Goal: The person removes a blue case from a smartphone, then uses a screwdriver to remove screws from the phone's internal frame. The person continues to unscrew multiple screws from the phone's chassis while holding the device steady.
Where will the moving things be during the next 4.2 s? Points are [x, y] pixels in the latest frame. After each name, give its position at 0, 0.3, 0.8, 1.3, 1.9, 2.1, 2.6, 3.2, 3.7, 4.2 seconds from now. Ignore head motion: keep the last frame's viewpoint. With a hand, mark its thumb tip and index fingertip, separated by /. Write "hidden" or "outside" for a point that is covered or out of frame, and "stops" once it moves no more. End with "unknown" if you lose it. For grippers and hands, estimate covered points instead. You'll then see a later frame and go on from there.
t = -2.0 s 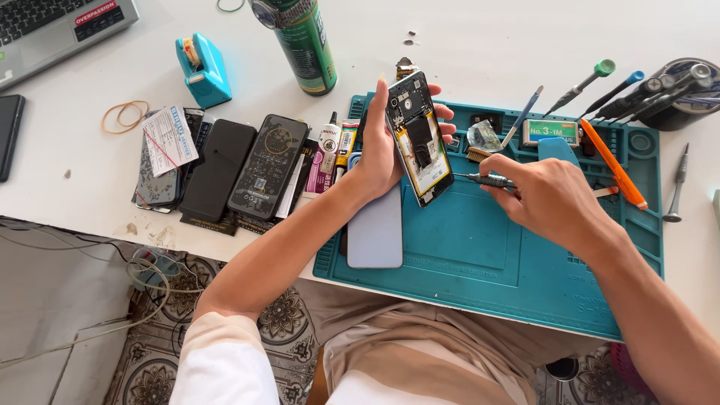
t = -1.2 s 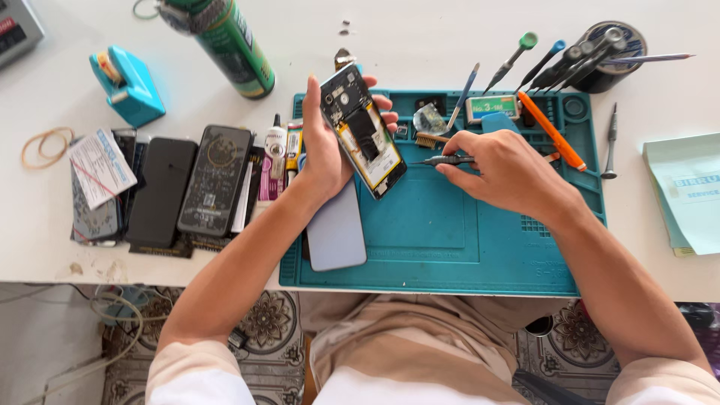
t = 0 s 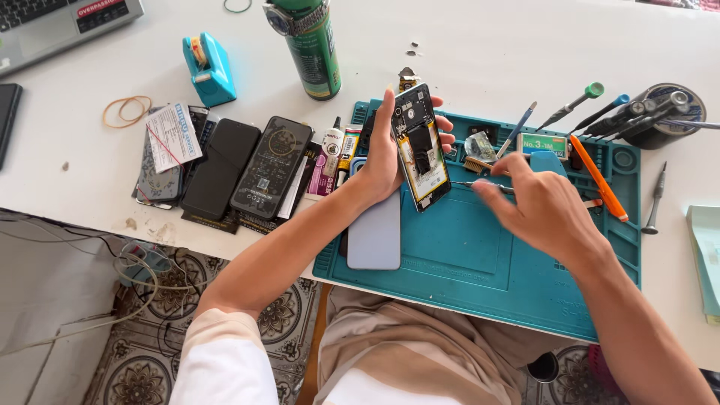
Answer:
opened smartphone with exposed internals: [420, 146] [419, 147] [419, 147] [419, 148] [422, 151] [421, 151] [442, 155] [472, 203] [461, 221] [470, 228]
dark precision screwdriver: [497, 187] [496, 188] [497, 189] [503, 189] [503, 193] [513, 186] [515, 197] [505, 203] [529, 184] [555, 163]
left hand: [385, 91]/[439, 104] [384, 89]/[439, 104] [378, 93]/[434, 106] [378, 93]/[436, 107] [384, 94]/[440, 109] [381, 94]/[439, 109] [389, 110]/[439, 107] [462, 234]/[462, 168] [432, 249]/[461, 182] [415, 269]/[424, 188]
right hand: [476, 194]/[504, 163] [481, 200]/[513, 157] [486, 205]/[518, 162] [492, 202]/[511, 167] [490, 204]/[494, 186] [496, 194]/[499, 181] [500, 208]/[510, 190] [478, 257]/[470, 178] [474, 264]/[480, 195] [540, 163]/[534, 159]

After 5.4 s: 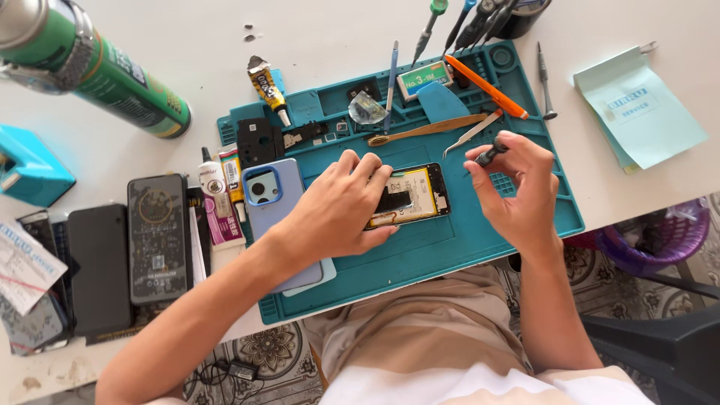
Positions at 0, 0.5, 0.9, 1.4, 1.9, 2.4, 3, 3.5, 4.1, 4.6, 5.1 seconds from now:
dark precision screwdriver: [487, 156] [477, 150] [470, 141] [460, 150] [457, 154] [457, 149] [460, 149] [462, 154] [459, 167] [467, 150] [470, 151]
left hand: [395, 232]/[383, 165] [437, 226]/[418, 163] [439, 225]/[420, 159] [445, 219]/[432, 178] [442, 214]/[452, 153] [443, 208]/[450, 158] [421, 181]/[401, 210] [425, 183]/[409, 209] [447, 197]/[447, 174] [443, 183]/[444, 155] [418, 146]/[432, 142]
right hand: [473, 167]/[508, 139] [458, 162]/[500, 136] [446, 150]/[481, 137] [471, 140]/[481, 144] [463, 147]/[476, 150] [465, 138]/[478, 149] [469, 139]/[482, 145] [471, 138]/[484, 144] [476, 162]/[493, 154] [469, 157]/[500, 137] [473, 153]/[495, 131]

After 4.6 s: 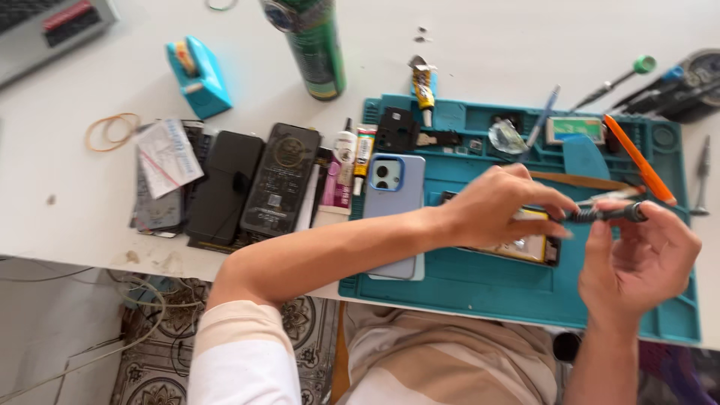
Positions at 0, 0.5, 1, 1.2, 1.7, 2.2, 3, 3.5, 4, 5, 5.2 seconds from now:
left hand: [561, 236]/[571, 210] [557, 190]/[561, 192] [556, 191]/[560, 203] [557, 198]/[564, 209] [559, 218]/[588, 171] [564, 220]/[584, 186] [564, 216]/[580, 214] [564, 222]/[579, 214] [563, 229]/[584, 214] [566, 241]/[595, 206] [567, 248]/[601, 196]
right hand: [598, 221]/[643, 214] [605, 219]/[644, 206] [598, 218]/[634, 200] [596, 217]/[634, 201] [614, 215]/[625, 209] [619, 214]/[630, 210] [620, 213]/[630, 216] [620, 214]/[631, 217] [616, 213]/[627, 217] [613, 214]/[624, 217] [604, 215]/[617, 219]

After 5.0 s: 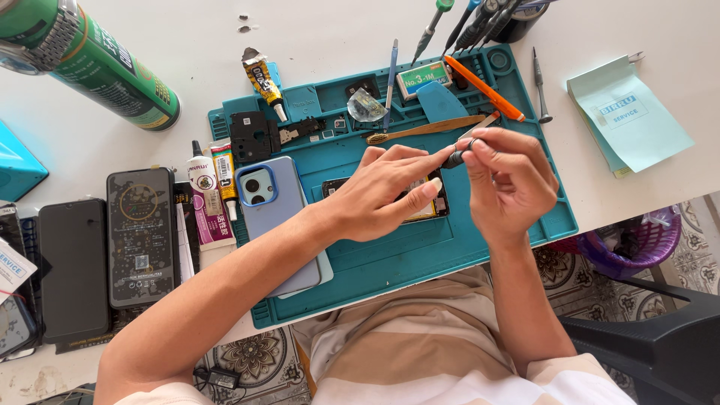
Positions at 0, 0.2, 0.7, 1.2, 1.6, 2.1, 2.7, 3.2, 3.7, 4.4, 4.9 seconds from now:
left hand: [435, 189]/[453, 146] [436, 196]/[452, 135] [421, 169]/[427, 112] [425, 166]/[430, 144] [412, 145]/[422, 155] [418, 154]/[430, 163] [418, 157]/[433, 168] [421, 173]/[421, 112] [422, 170]/[411, 189] [420, 153]/[404, 179] [435, 215]/[439, 185]
right hand: [465, 149]/[474, 149] [459, 152]/[470, 152] [461, 150]/[475, 152] [461, 154]/[477, 155] [467, 152]/[480, 153] [465, 151]/[479, 154] [464, 151]/[478, 152] [453, 154]/[464, 151] [457, 154]/[471, 154] [479, 154]/[492, 153] [496, 149]/[508, 149]

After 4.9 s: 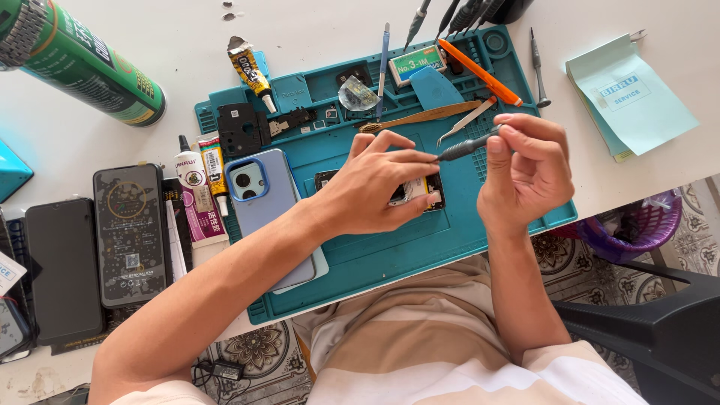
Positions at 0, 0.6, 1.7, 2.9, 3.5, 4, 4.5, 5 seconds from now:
dark precision screwdriver: [465, 147] [466, 156] [455, 167] [468, 166] stops
left hand: [430, 205]/[434, 174] [420, 183]/[417, 154] [431, 204]/[437, 146] [436, 196]/[390, 194] [429, 199]/[409, 193] [426, 195]/[410, 188] [428, 197]/[413, 189] [426, 185]/[412, 186]
right hand: [492, 136]/[504, 135] [485, 138]/[498, 137] [464, 157]/[475, 157] [486, 153]/[501, 154] [481, 148]/[494, 150] [488, 146]/[502, 147] [482, 145]/[496, 146] [483, 145]/[496, 146]

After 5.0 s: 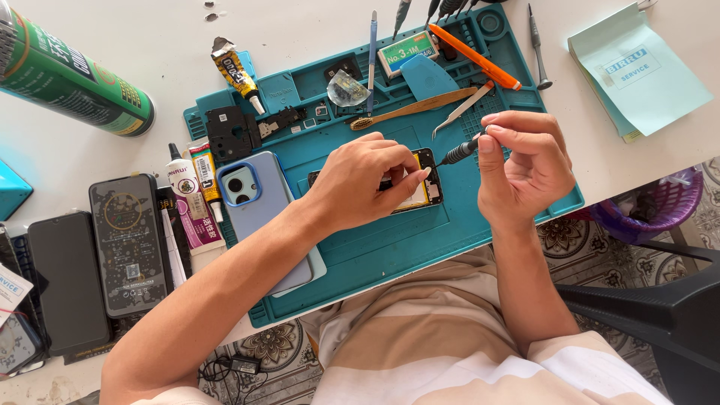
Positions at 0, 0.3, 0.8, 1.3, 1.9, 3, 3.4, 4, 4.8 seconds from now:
left hand: [423, 177]/[410, 178] [423, 176]/[410, 177] [432, 201]/[442, 169] [432, 201]/[446, 169] [427, 202]/[437, 175] [411, 153]/[395, 170] [416, 164]/[410, 158] [430, 212]/[398, 123] [435, 210]/[402, 124]
right hand: [479, 132]/[493, 133] [480, 132]/[495, 132] [468, 137]/[488, 138] [448, 145]/[476, 147] [449, 145]/[471, 149] [461, 147]/[479, 147] [489, 138]/[503, 136] [439, 174]/[440, 162] [444, 175]/[459, 160]

